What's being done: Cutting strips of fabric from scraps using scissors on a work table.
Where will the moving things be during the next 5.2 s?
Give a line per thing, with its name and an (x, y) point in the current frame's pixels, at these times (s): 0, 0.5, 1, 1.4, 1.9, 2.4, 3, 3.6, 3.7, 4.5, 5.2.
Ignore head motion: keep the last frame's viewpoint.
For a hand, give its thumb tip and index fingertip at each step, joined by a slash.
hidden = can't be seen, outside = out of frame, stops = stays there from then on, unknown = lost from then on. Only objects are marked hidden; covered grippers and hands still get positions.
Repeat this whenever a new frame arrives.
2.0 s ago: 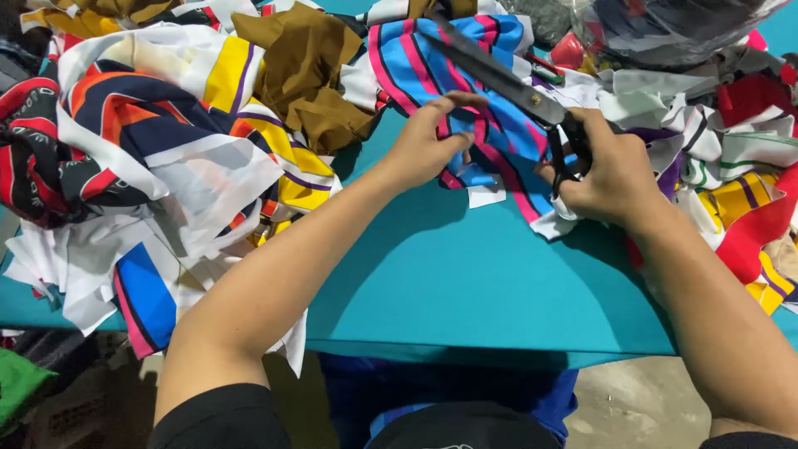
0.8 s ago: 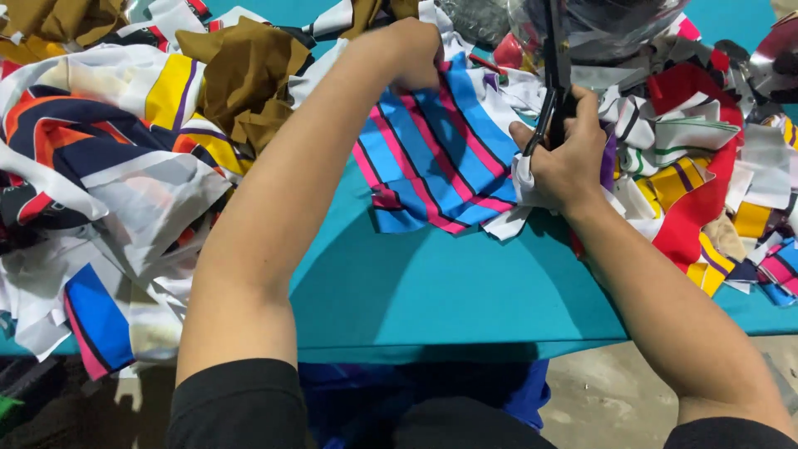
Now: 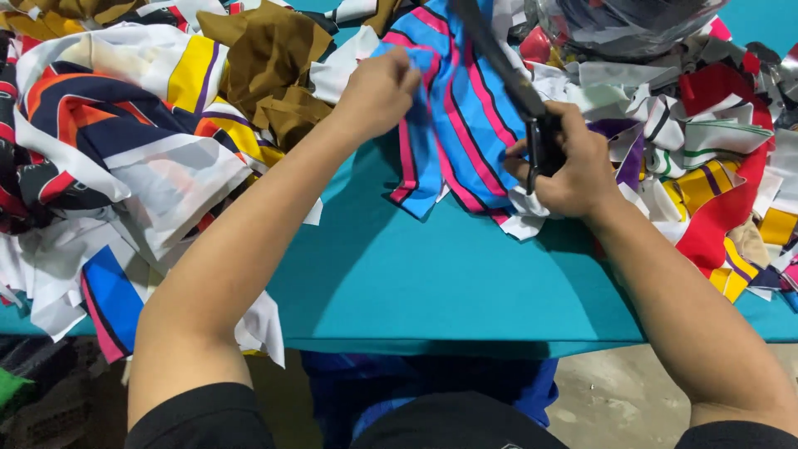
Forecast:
large black scissors: (524, 95) (521, 76) (514, 94) (512, 91) (535, 85) (514, 105) (498, 103) (523, 171) (522, 202) (494, 194) (471, 173)
blue and pink striped fabric: (455, 115) (448, 101) (445, 95) (441, 89) (458, 91) (455, 91) (445, 98) (459, 102) (464, 102) (468, 101) (460, 96)
left hand: (413, 71)/(411, 85) (455, 123)/(469, 94) (427, 123)/(466, 108) (452, 132)/(472, 110) (446, 118)/(465, 107) (418, 119)/(452, 111) (428, 116)/(447, 99) (431, 112)/(442, 75) (430, 111)/(442, 72) (438, 121)/(437, 62) (435, 112)/(421, 52)
right hand: (507, 167)/(531, 110) (523, 144)/(551, 102) (497, 159)/(529, 114) (503, 161)/(531, 113) (507, 176)/(533, 121) (533, 192)/(515, 133) (543, 169)/(494, 141) (597, 228)/(528, 188) (606, 263)/(538, 216) (564, 239)/(499, 194) (477, 180)/(444, 263)

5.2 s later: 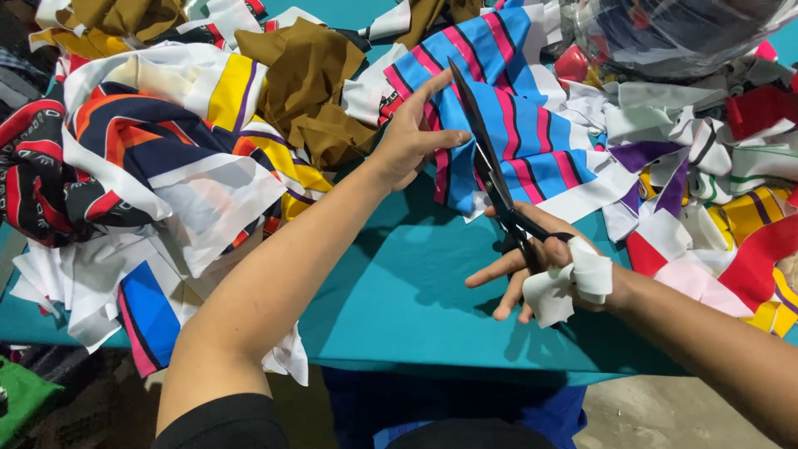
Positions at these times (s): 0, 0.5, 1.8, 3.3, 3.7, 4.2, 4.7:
large black scissors: (501, 197) (495, 193) (499, 201) (599, 215) (613, 200) (546, 100) (589, 80)
left hand: (467, 135)/(453, 74) (468, 141)/(452, 67) (474, 152)/(453, 72) (468, 148)/(451, 72) (467, 150)/(458, 79) (460, 142)/(468, 86) (496, 196)/(494, 159)
right hand: (507, 203)/(472, 288) (553, 248)/(481, 214) (538, 255)/(488, 218) (602, 309)/(617, 211) (618, 291)/(652, 211) (523, 179)/(555, 110) (572, 164)/(612, 93)

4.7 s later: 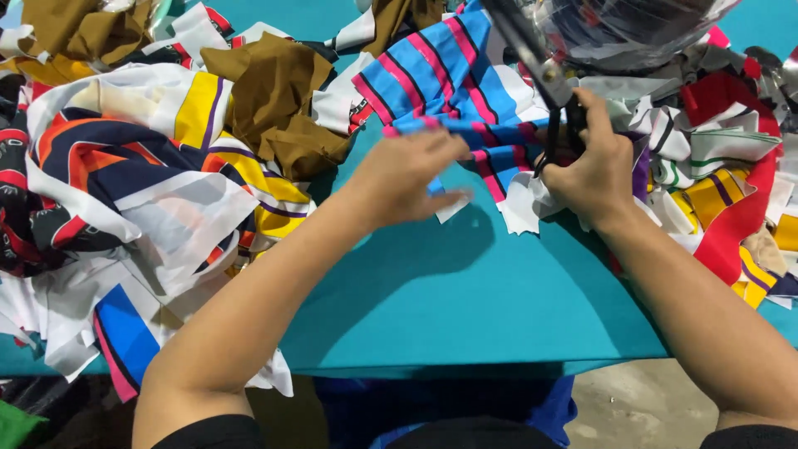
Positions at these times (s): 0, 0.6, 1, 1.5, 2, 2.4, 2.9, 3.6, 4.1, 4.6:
large black scissors: (549, 77) (556, 88) (540, 108) (526, 107) (564, 84) (616, 68) (526, 107) (561, 85) (511, 121) (591, 98)
blue and pink striped fabric: (455, 106) (460, 126) (468, 138) (465, 147) (475, 154) (489, 133) (483, 137) (489, 129) (477, 137) (484, 130)
left hand: (468, 195)/(463, 159) (463, 176)/(465, 155) (468, 199)/(476, 163) (453, 153)/(452, 130) (429, 135)/(425, 118) (433, 40)/(423, 49) (457, 111)/(442, 121) (474, 171)/(494, 169) (438, 141)/(474, 120) (465, 157)/(492, 147)
right hand: (541, 159)/(571, 88) (539, 159)/(567, 99) (531, 178)/(553, 118) (516, 177)/(538, 109) (549, 153)/(586, 94) (570, 134)/(641, 71) (513, 179)/(542, 106) (534, 158)/(575, 91) (515, 190)/(530, 127) (546, 155)/(588, 98)

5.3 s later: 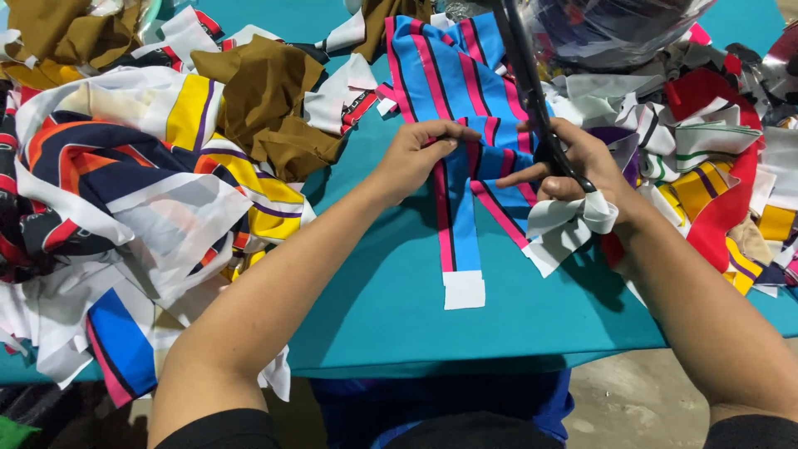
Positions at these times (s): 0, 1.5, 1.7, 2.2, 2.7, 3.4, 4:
large black scissors: (536, 110) (528, 251) (515, 233) (491, 214) stops
blue and pink striped fabric: (476, 131) (496, 146) stops
left hand: (453, 138)/(477, 129) (460, 153)/(464, 98) (463, 154)/(460, 93) (465, 155)/(450, 89) (466, 156)/(453, 88) (466, 156)/(450, 87) (466, 151)/(449, 82)
right hand: (539, 182)/(517, 122) (592, 293)/(563, 366) (575, 279)/(504, 237) (531, 271)/(482, 223) (521, 269)/(480, 231) (503, 274)/(477, 232) (513, 277)/(480, 232)

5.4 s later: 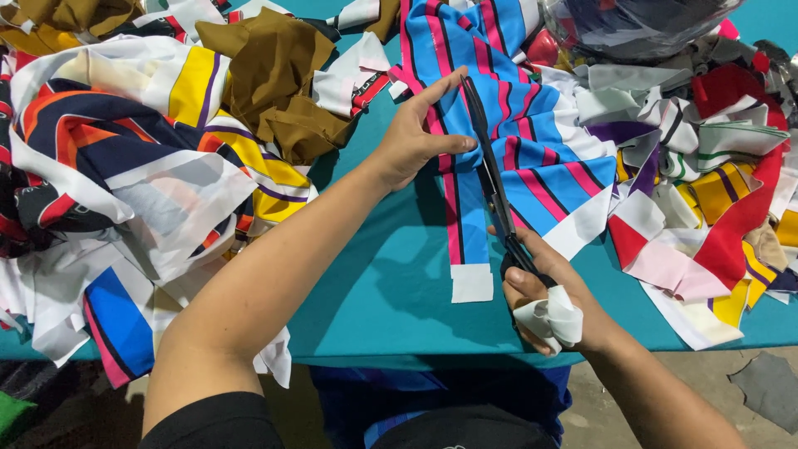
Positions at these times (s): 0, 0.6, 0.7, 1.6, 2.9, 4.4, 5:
large black scissors: (500, 206) (500, 206) (500, 206) (606, 235) (617, 60) (581, 79) (556, 95)
blue and pink striped fabric: (504, 135) (502, 133) (502, 133) (492, 133) (493, 123) (476, 121) (474, 123)
left hand: (476, 142)/(464, 70) (472, 135)/(466, 70) (474, 139)/(464, 66) (432, 81)/(455, 70) (477, 175)/(467, 163) (417, 18)/(426, 10) (452, 93)/(441, 102)
right hand: (511, 274)/(483, 229) (517, 273)/(486, 229) (521, 274)/(490, 227) (577, 316)/(618, 260) (581, 129)/(634, 75) (544, 142)/(588, 83) (529, 172)/(564, 91)

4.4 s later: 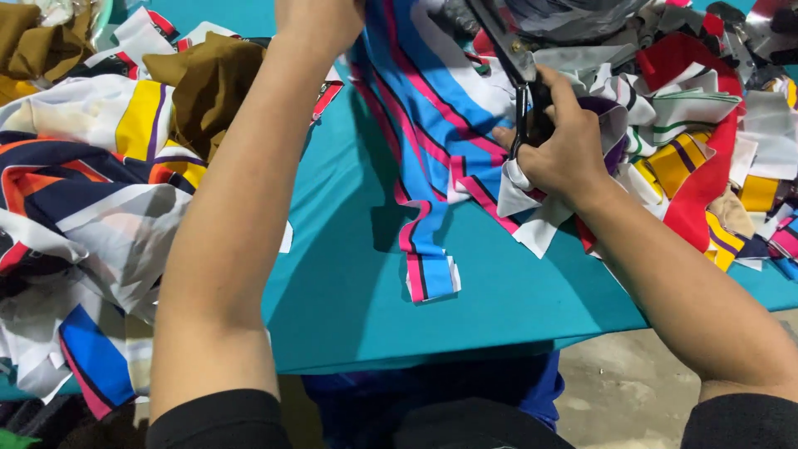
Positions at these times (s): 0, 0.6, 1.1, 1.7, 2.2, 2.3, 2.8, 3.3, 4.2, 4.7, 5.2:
large black scissors: (519, 67) (494, 87) (505, 86) (469, 103) (466, 98) (470, 95) (494, 128) (497, 226) (457, 212) (447, 205) (444, 205)
blue and pink striped fabric: (434, 118) (421, 123) (432, 124) (418, 122) (413, 121) (412, 123) (430, 129) (447, 130) stops
left hand: (359, 24)/(367, 15) (396, 96)/(389, 106) (421, 126)/(386, 57) (399, 131)/(387, 64) (404, 125)/(403, 73) (403, 130)/(433, 121) (396, 123)/(414, 90) (403, 121)/(395, 76) (411, 142)/(391, 67) stops
right hand: (492, 134)/(526, 70) (480, 166)/(501, 83) (488, 157)/(504, 81) (468, 185)/(479, 104) (469, 184)/(482, 102) (473, 176)/(484, 98) (529, 181)/(480, 151) (565, 280)/(499, 236) (500, 261)/(461, 216) (482, 259)/(439, 219) (482, 268)/(438, 221)

